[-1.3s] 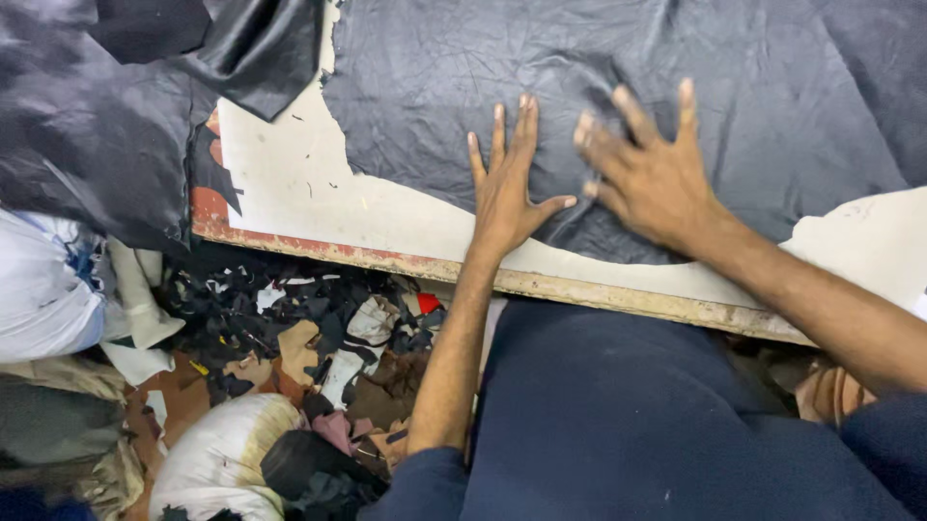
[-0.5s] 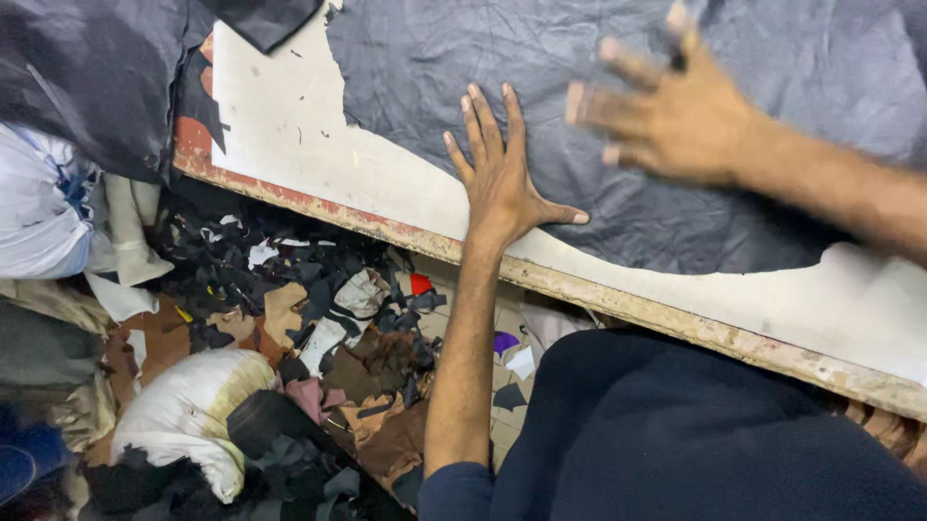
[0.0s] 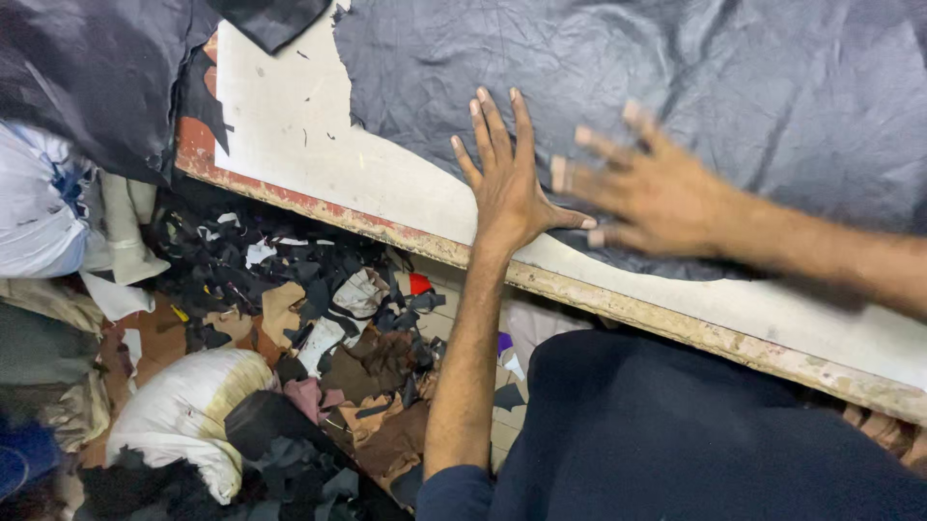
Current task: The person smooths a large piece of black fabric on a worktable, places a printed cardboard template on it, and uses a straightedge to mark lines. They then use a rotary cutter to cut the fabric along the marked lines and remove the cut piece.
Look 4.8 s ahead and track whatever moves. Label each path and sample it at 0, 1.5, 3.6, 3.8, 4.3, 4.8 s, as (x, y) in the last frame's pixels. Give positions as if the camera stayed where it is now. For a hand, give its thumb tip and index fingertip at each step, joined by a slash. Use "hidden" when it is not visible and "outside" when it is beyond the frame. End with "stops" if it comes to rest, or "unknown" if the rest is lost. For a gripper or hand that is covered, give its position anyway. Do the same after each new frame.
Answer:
black leather piece: (637, 123) (667, 102) (720, 111) (718, 102) (702, 89) (685, 112)
left hand: (596, 227)/(509, 92) (804, 252)/(807, 163) (452, 70)/(395, 39) (702, 125)/(665, 54) (872, 210)/(901, 112) (629, 134)/(633, 52)
right hand: (577, 234)/(534, 161) (822, 203)/(870, 140) outside outside outside outside

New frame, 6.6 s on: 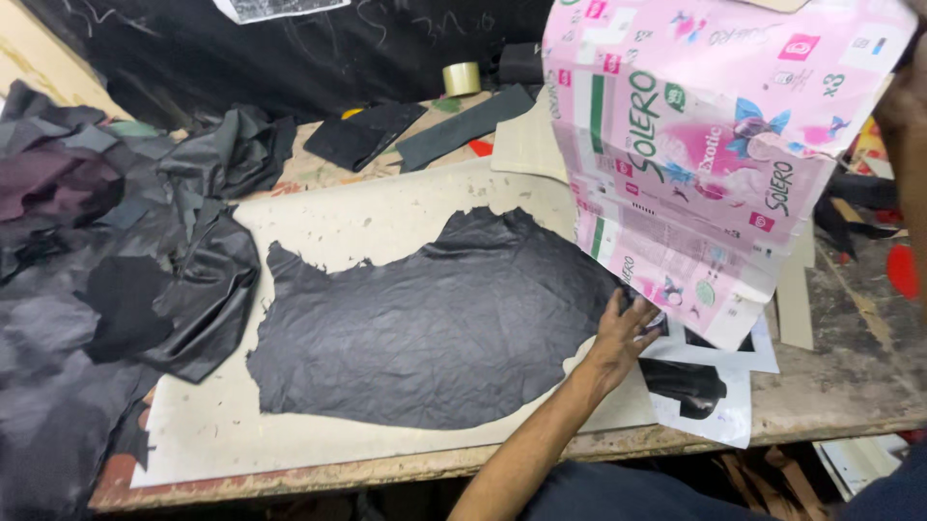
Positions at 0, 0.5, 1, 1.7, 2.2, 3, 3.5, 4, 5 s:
green printed cardboard template with plain back: (529, 145) (529, 145) (529, 145) hidden hidden (449, 256) (429, 236) (378, 292) (396, 321)
pink printed cardboard template with plain back: (702, 152) (715, 114) (728, 77) hidden hidden hidden hidden hidden hidden
left hand: (639, 301)/(629, 287) (504, 341)/(500, 321) (480, 367)/(477, 352) (395, 365)/(350, 348) (460, 351)/(447, 331) (410, 295)/(390, 284) (443, 328)/(436, 322) (463, 340)/(467, 336) (259, 397)/(249, 384)

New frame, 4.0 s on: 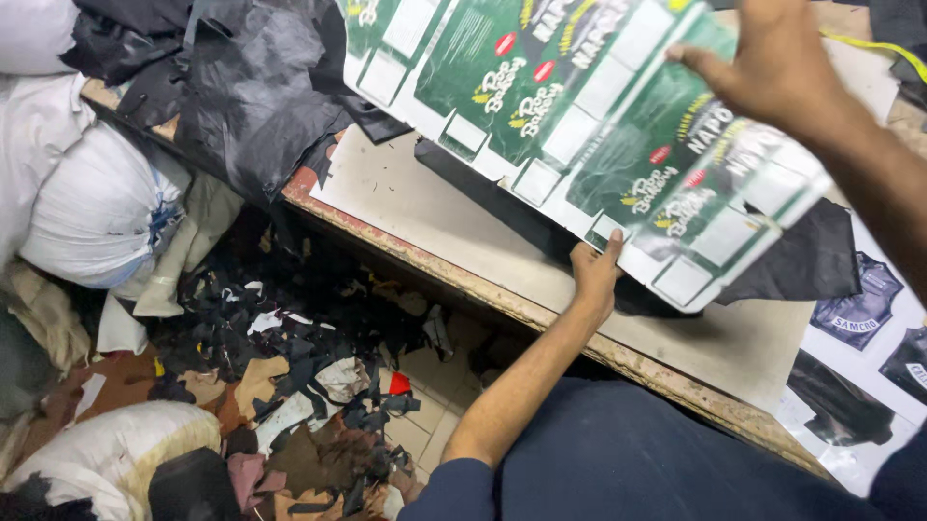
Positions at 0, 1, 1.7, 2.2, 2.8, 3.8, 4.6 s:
green printed cardboard template with plain back: (594, 123) (605, 176) (583, 187) (580, 186) (553, 182) (574, 194) (574, 200)
left hand: (620, 231)/(625, 230) (416, 182)/(412, 167) (431, 158)/(417, 142) (439, 189)/(424, 173) (437, 199)/(427, 183) (432, 194)/(424, 183) (433, 200)/(428, 196)
right hand: (679, 63)/(712, 2) (673, 292)/(632, 264) (656, 315)/(615, 282) (649, 323)/(612, 286) (667, 340)/(642, 308) (665, 357)/(640, 319) (673, 372)/(644, 325)

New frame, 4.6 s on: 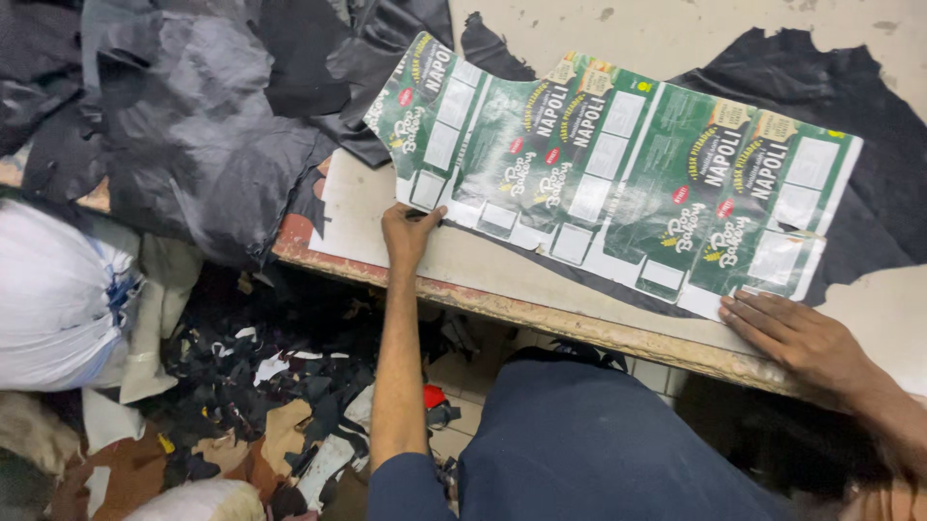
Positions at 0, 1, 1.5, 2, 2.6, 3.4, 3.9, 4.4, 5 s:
green printed cardboard template with plain back: (608, 177) (548, 169) (603, 177) (613, 172) (609, 174) (598, 161) (599, 156) (607, 161) (599, 174)
yellow tailor's chalk: hidden outside outside (651, 296) (489, 238) (448, 220) (440, 214) (579, 263) (828, 307)
left hand: (443, 208)/(435, 203) (436, 202)/(422, 190) (439, 193)/(416, 188) (438, 202)/(416, 200) (448, 215)/(430, 216) (431, 201)/(408, 189) (432, 199)/(411, 184) (421, 193)/(396, 171) (414, 191)/(388, 172)
right hand: (762, 350)/(722, 306) outside (891, 246)/(902, 219) (667, 307)/(647, 287) (512, 251)/(494, 234) (471, 230)/(456, 215) (457, 219)/(447, 207) (589, 268)/(579, 253) (835, 317)/(828, 284)

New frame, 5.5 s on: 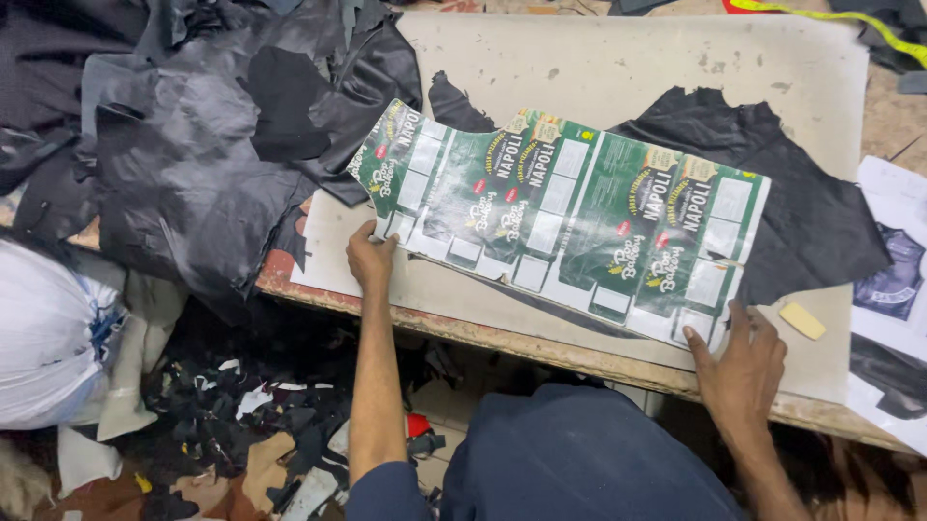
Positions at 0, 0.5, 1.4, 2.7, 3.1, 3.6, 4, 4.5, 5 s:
black leather piece: (789, 188) (741, 156) (690, 167) stops
green printed cardboard template with plain back: (558, 217) (568, 223) (572, 224) (566, 219) (556, 214) (561, 219) (569, 227) (568, 222) (578, 225)
left hand: (397, 236)/(381, 222) (403, 243)/(387, 229) (407, 242)/(396, 229) stops
right hand: (690, 334)/(732, 302) (697, 344)/(753, 340) (727, 338)/(767, 325) (729, 349)/(765, 335) (704, 332)/(753, 310) (627, 262)/(677, 230) (441, 212)/(476, 164) (444, 219)/(464, 180) (727, 354)/(772, 358)

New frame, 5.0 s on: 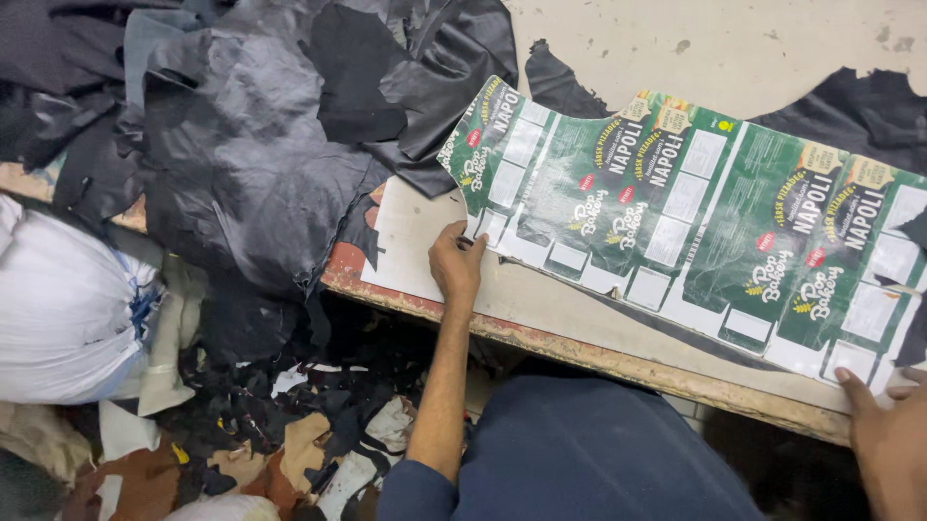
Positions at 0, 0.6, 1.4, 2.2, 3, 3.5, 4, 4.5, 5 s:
green printed cardboard template with plain back: (681, 224) (685, 216) (688, 196) (670, 181) (667, 186) (673, 189) (679, 199) (692, 195) (676, 191)
left hand: (485, 239)/(471, 226) (484, 230)/(472, 217) (489, 212)/(476, 198) (488, 213)/(474, 200) (484, 214)/(469, 202) (486, 214)/(474, 202) (486, 214)/(473, 201) (489, 217)/(452, 175) (618, 240)/(570, 181)
right hand: (842, 377)/(896, 385) (860, 354)/(884, 360) (860, 329)/(887, 326) (860, 342)/(909, 321) (855, 348)/(904, 329) (859, 348)/(900, 333) (850, 336)/(892, 324) (854, 347)/(895, 336) (858, 351)/(887, 313)

